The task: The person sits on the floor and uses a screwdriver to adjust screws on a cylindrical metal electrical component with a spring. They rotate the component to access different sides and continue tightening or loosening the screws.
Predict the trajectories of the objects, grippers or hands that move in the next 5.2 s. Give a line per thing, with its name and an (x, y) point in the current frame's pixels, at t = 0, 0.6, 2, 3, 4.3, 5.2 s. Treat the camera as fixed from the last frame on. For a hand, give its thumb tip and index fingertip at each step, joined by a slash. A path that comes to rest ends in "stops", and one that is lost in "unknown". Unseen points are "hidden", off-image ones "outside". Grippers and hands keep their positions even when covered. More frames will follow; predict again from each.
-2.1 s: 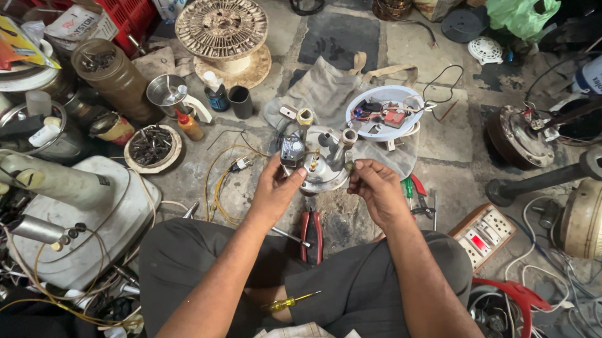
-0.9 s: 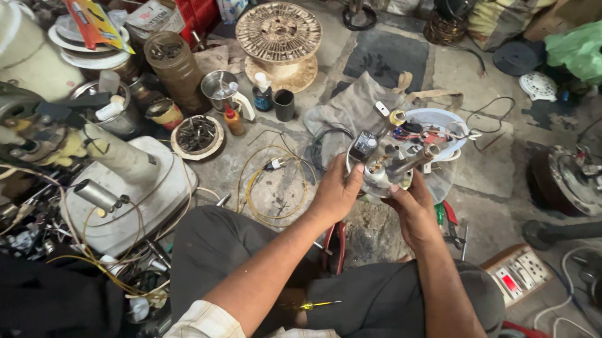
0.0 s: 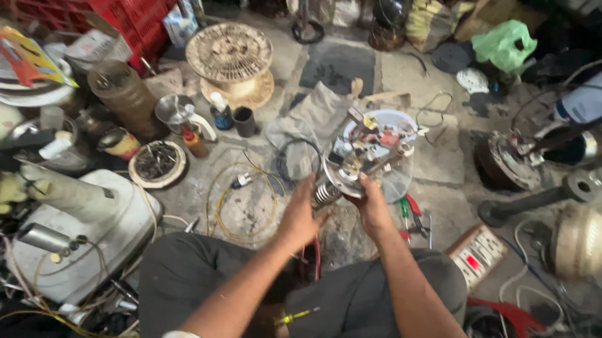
metal heating element assembly with coil: (352, 169) (380, 170) (380, 179) (380, 177) (373, 172) (358, 168)
left hand: (329, 210)/(313, 174) (342, 207)/(326, 165) (322, 237)/(321, 238) (326, 222)/(325, 209) (351, 215)/(341, 184) (336, 179)/(338, 185)
right hand: (366, 178)/(354, 172) (402, 174)/(379, 156) (401, 168)/(378, 166) (388, 174)/(372, 176) (368, 187)/(354, 180) (373, 176)/(357, 164)

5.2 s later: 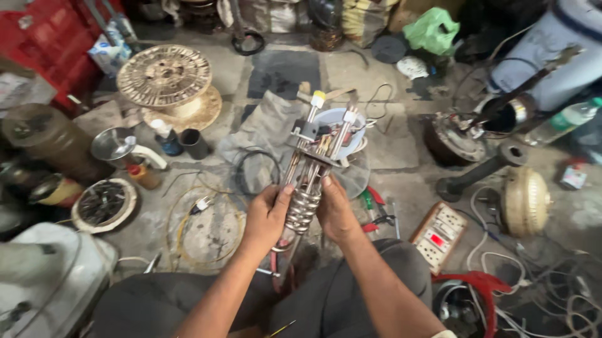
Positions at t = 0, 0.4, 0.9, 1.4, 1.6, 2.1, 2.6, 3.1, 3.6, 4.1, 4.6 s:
metal heating element assembly with coil: (311, 174) (310, 179) (315, 179) (317, 179) (315, 178) (312, 178) (311, 184) (313, 190) (312, 189) (332, 222) (331, 221)
left hand: (291, 188)/(295, 194) (289, 196)/(298, 204) (293, 194)/(301, 206) (289, 198)/(287, 195) (286, 201)/(289, 193) (319, 227)/(291, 197) (317, 239)/(284, 196) (313, 247)/(289, 203) (282, 300)/(267, 255) (305, 259)/(287, 214) (300, 238)/(282, 204)
right hand: (327, 179)/(310, 169) (320, 175)/(307, 182) (326, 178)/(311, 180) (322, 184)/(310, 181) (320, 184)/(315, 179) (316, 186)/(315, 177) (314, 195)/(313, 183) (316, 197)/(318, 183) (348, 180)/(329, 169) (341, 205)/(335, 189) (359, 209)/(341, 203)

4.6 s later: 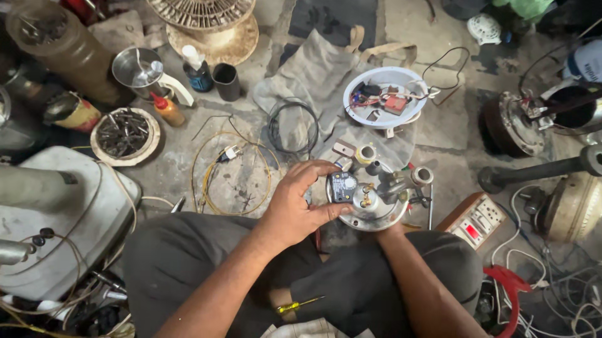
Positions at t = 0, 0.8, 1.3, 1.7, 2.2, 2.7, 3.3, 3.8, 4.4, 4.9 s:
metal heating element assembly with coil: (368, 194) (359, 182) (348, 123) (325, 111) (326, 120) (327, 117) (339, 118) (341, 124) stops
green-handled screwdriver: (400, 177) (400, 177) (400, 177) (400, 177) (400, 177) (404, 172) (480, 93) (366, 75) (347, 72) (351, 76)
left hand: (348, 211)/(334, 172) (342, 195)/(329, 146) (339, 127)/(325, 92) (325, 120)/(311, 99) (328, 152)/(308, 106) (328, 154)/(309, 103) (336, 154)/(320, 103) (337, 160)/(324, 108) stops
right hand: (391, 185)/(372, 176) (382, 176)/(362, 168) (353, 119)/(348, 107) (353, 177)/(357, 164) (310, 225)/(308, 212) (400, 184)/(408, 184) (478, 100)/(482, 93) (367, 91)/(396, 37) (348, 87)/(362, 34) (346, 97)/(373, 39)

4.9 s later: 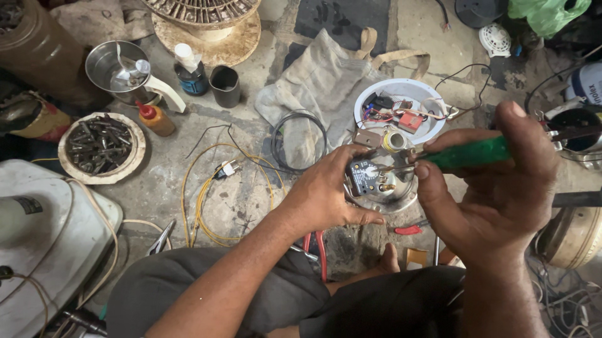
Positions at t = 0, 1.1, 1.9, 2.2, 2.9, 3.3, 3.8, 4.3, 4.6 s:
metal heating element assembly with coil: (382, 177) (383, 183) (387, 185) (387, 184) (388, 187) (387, 187) stops
green-handled screwdriver: (453, 156) (430, 161) (441, 163) (440, 161) (425, 164) (424, 164) (458, 178) (456, 180) (444, 183)
left hand: (379, 224)/(365, 149) (380, 227)/(368, 152) (381, 229)/(370, 154) (382, 229)/(371, 154) (379, 231)/(374, 160) (380, 231)/(373, 158) (379, 228)/(369, 155) stops
right hand: (425, 170)/(512, 117) (405, 168)/(471, 117) (427, 165)/(489, 112) (429, 162)/(491, 108) (402, 163)/(457, 116) (406, 168)/(463, 110) (440, 183)/(512, 137) (428, 184)/(507, 140) (419, 185)/(489, 140)

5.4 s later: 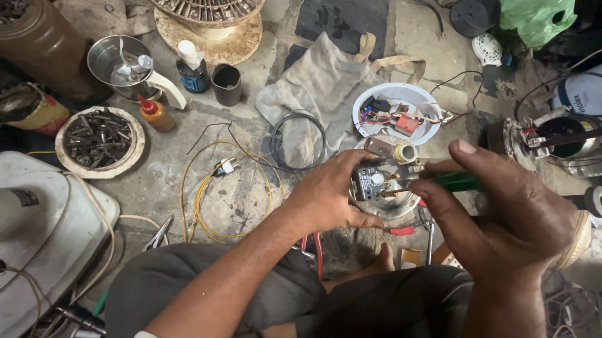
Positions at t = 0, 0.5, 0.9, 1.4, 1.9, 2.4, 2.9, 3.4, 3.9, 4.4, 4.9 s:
metal heating element assembly with coil: (386, 185) (386, 185) (385, 187) (387, 185) (345, 134) (313, 121) (309, 123) (304, 123) (308, 120) (311, 120) (319, 119)
green-handled screwdriver: (446, 183) (430, 184) (434, 187) (451, 186) (451, 201) (433, 195) (437, 196) (439, 193) (435, 192) (433, 192) (431, 190)
left hand: (379, 228)/(371, 157) (380, 229)/(372, 157) (379, 229)/(373, 157) (382, 229)/(373, 155) (352, 173)/(324, 115) (310, 133)/(291, 102) (303, 131)/(286, 106) (292, 127)/(280, 106) (297, 130)/(282, 108) (301, 131)/(284, 106) (319, 134)/(299, 100)
right hand: (420, 188)/(458, 148) (426, 196)/(446, 149) (425, 193)/(445, 150) (446, 185)/(487, 142) (466, 180)/(456, 180) (450, 170)/(445, 164) (454, 170)/(450, 163) (454, 167)/(451, 160) (449, 168)/(447, 160) (446, 166)/(445, 159) (442, 165)/(443, 157)

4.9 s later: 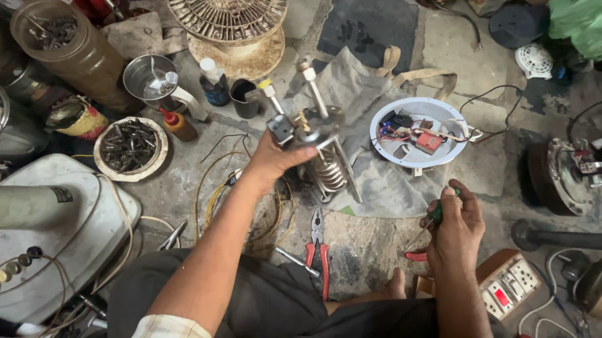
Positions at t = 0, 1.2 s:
metal heating element assembly with coil: (318, 139) (369, 166)
green-handled screwdriver: (435, 217) (410, 214)
left hand: (314, 154)/(302, 120) (359, 213)/(342, 136)
right hand: (447, 191)/(450, 182) (414, 193)/(408, 181)

